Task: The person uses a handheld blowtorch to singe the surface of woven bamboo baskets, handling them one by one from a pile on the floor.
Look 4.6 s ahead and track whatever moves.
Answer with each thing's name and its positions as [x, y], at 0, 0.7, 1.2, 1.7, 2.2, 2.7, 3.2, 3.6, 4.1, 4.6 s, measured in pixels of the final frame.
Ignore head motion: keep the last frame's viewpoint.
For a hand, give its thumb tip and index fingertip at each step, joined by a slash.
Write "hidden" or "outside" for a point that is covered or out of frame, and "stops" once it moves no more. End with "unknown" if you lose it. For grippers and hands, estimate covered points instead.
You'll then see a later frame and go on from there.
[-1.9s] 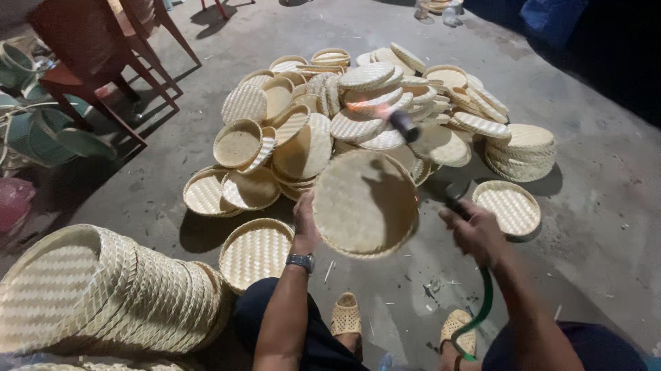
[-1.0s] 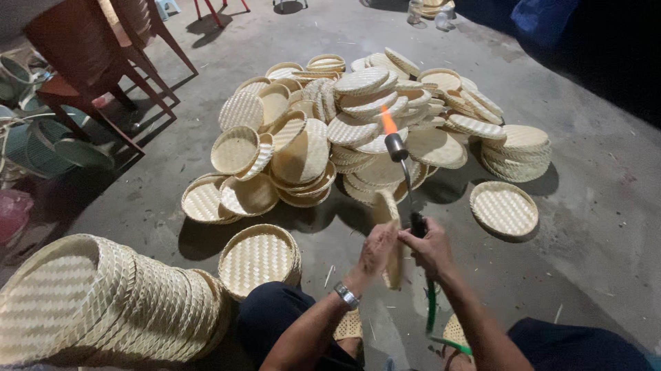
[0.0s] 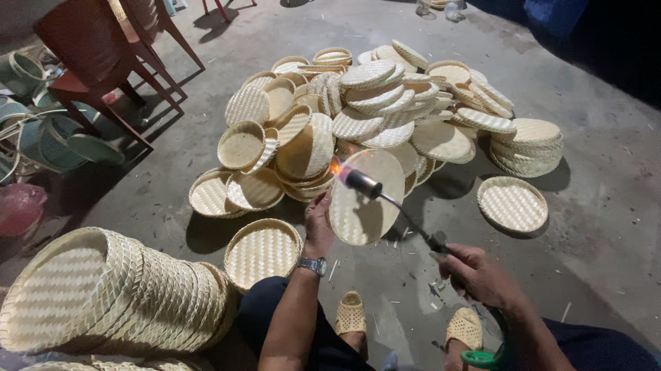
gas blowtorch with green hose: [403, 213] [393, 225] [429, 192] [391, 229] [402, 227] [430, 215] [450, 199] [451, 205] [446, 188] [426, 192]
round woven bamboo basket: [367, 197] [354, 183] [356, 183] [338, 170] [333, 168] [332, 156] [333, 162] [340, 179] [344, 195] [344, 177]
left hand: [327, 196]/[334, 188] [314, 193]/[317, 184] [310, 194]/[315, 186] [299, 190]/[301, 179] [289, 190]/[292, 181] [285, 179]/[284, 170] [278, 171]/[286, 166] [286, 175]/[297, 174] [295, 180]/[305, 178] [292, 176]/[302, 173]
right hand: [448, 254]/[444, 265] [437, 261]/[435, 272] [454, 232]/[458, 249] [434, 265]/[428, 269] [446, 259]/[447, 270] [470, 260]/[472, 276] [491, 246]/[499, 268] [492, 239]/[501, 262] [490, 225]/[496, 248] [467, 233]/[471, 255]

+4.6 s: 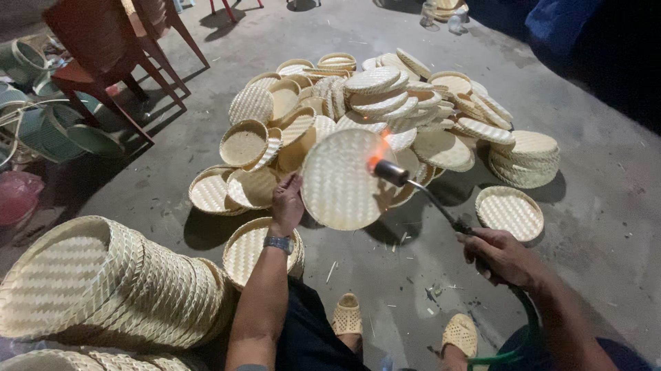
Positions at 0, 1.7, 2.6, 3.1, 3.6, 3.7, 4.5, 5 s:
gas blowtorch with green hose: [430, 196] [515, 169] [591, 195] [575, 200] [542, 185] [540, 182] [522, 174] [449, 203]
round woven bamboo basket: [347, 179] [259, 250] stops
round woven bamboo basket: hidden [393, 171] [393, 171] [393, 171] [390, 227] [386, 240] [372, 224] [353, 171]
stack of woven bamboo baskets: hidden [379, 189] [379, 189] [383, 188] [376, 259] [375, 269] [374, 275] [374, 275]
left hand: [297, 175]/[307, 172] [284, 259]/[278, 254] [382, 179]/[359, 194] [381, 174]/[355, 195] [377, 237]/[343, 251] [373, 251]/[338, 252] [383, 234]/[380, 213] [325, 162]/[329, 165]
right hand: [468, 237]/[472, 259] [548, 221]/[545, 242] [594, 257]/[589, 274] [583, 257]/[581, 270] [555, 238]/[556, 253] [551, 233]/[553, 249] [535, 224]/[538, 241] [484, 241]/[484, 252]

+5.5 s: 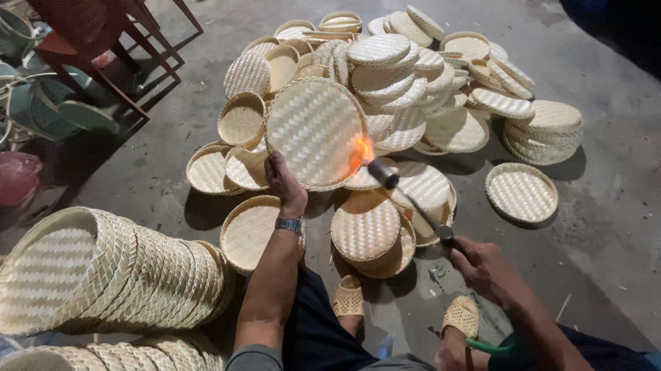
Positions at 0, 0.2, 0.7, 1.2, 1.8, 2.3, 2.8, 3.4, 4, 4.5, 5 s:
gas blowtorch with green hose: [415, 206] [416, 198] [426, 180] [431, 163] [432, 161] [403, 140] [422, 176] [397, 155] [497, 123] [454, 160] [444, 171]
round woven bamboo basket: [316, 134] [314, 133] [323, 137] [332, 142] [339, 150] [345, 153] [330, 140] [348, 146] [405, 165] [416, 247] [386, 185]
left hand: [274, 154]/[281, 150] [271, 155]/[278, 152] [276, 153]/[285, 150] [286, 150]/[292, 144] [294, 148]/[303, 151] [301, 148]/[308, 159] [285, 153]/[286, 145] [293, 158]/[302, 144] [335, 165]/[348, 152] [355, 182]/[374, 177] [338, 165]/[344, 163]
right hand: [450, 253]/[449, 250] [449, 248]/[446, 243] [455, 224]/[456, 231] [465, 207]/[459, 212] [464, 201]/[458, 207] [443, 186]/[433, 190] [457, 222]/[457, 239] [424, 207]/[421, 211] [463, 186]/[468, 192] [472, 228]/[474, 219] [470, 219]/[464, 225]

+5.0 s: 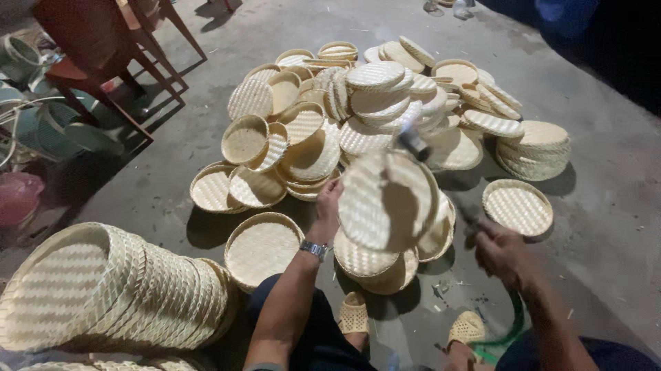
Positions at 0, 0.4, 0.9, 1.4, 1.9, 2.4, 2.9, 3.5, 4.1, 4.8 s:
gas blowtorch with green hose: [444, 185] [399, 229] [399, 225] [415, 194] [411, 199] [407, 148] [424, 183] [474, 144] [451, 172] [449, 204]
round woven bamboo basket: [387, 201] [337, 157] [320, 155] [323, 157] [324, 157] [334, 163] [338, 162] [381, 198] [397, 231] [382, 203]
left hand: [342, 182]/[348, 180] [292, 177]/[296, 170] [279, 177]/[283, 175] [281, 178]/[284, 174] [281, 179]/[285, 173] [289, 176]/[295, 172] [290, 173]/[299, 171] [320, 182]/[332, 185] [415, 232]/[415, 224] [362, 204]/[366, 197]
right hand: [471, 231]/[465, 237] [434, 268]/[430, 262] [436, 258]/[435, 256] [445, 229]/[438, 228] [447, 235]/[439, 236] [444, 187]/[439, 197] [449, 222]/[445, 229] [467, 197]/[470, 204] [436, 216]/[441, 221] [471, 252]/[467, 267]

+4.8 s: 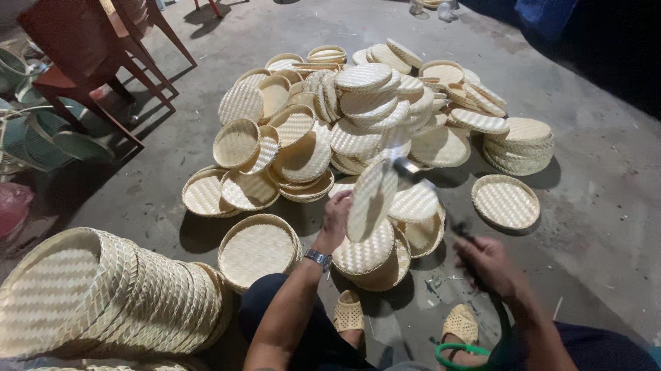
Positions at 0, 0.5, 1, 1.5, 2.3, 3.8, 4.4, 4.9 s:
gas blowtorch with green hose: [436, 196] [399, 212] [432, 192] [390, 215] [430, 182] [401, 191] [401, 189] [471, 183]
round woven bamboo basket: [372, 199] [361, 183] [359, 183] [353, 185] [339, 166] [333, 160] [317, 175] [250, 233]
left hand: [352, 200]/[356, 193] [332, 187]/[338, 189] [332, 185]/[335, 178] [322, 185]/[326, 182] [294, 181]/[297, 168] [291, 179]/[291, 165] [305, 180]/[308, 172] [279, 253]/[278, 250]
right hand: [458, 241]/[455, 257] [433, 252]/[433, 268] [447, 242]/[446, 260] [422, 256]/[422, 270] [450, 226]/[446, 235] [435, 241]/[428, 243] [447, 233]/[439, 230] [489, 233]/[486, 239]

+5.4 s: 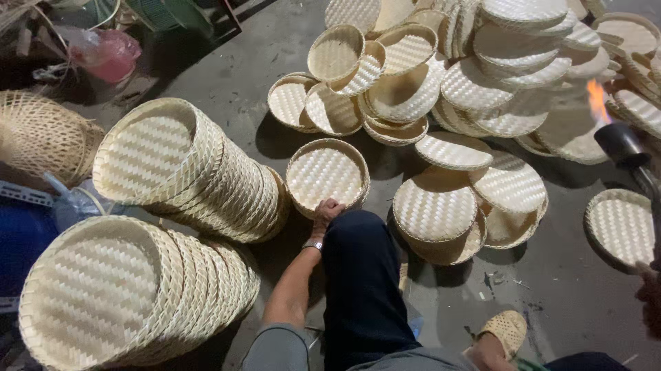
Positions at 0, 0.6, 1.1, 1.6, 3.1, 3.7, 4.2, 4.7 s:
gas blowtorch with green hose: [651, 191] outside outside outside [541, 210] [567, 184] [585, 170] [594, 159]
round woven bamboo basket: [435, 205] [435, 205] [435, 205] [438, 209] [437, 94] [442, 96] [448, 103] [452, 114]
left hand: [346, 208]/[346, 199] [317, 191]/[280, 189] [452, 190]/[445, 167] [468, 251]/[465, 203] [401, 108]/[403, 110] [404, 108]/[407, 115] [409, 110]/[415, 105] [415, 114]/[418, 104]
right hand: [623, 266]/[618, 282] outside outside outside [563, 274]/[551, 267] [583, 247]/[572, 240] [602, 228]/[582, 228] [611, 217]/[591, 215]

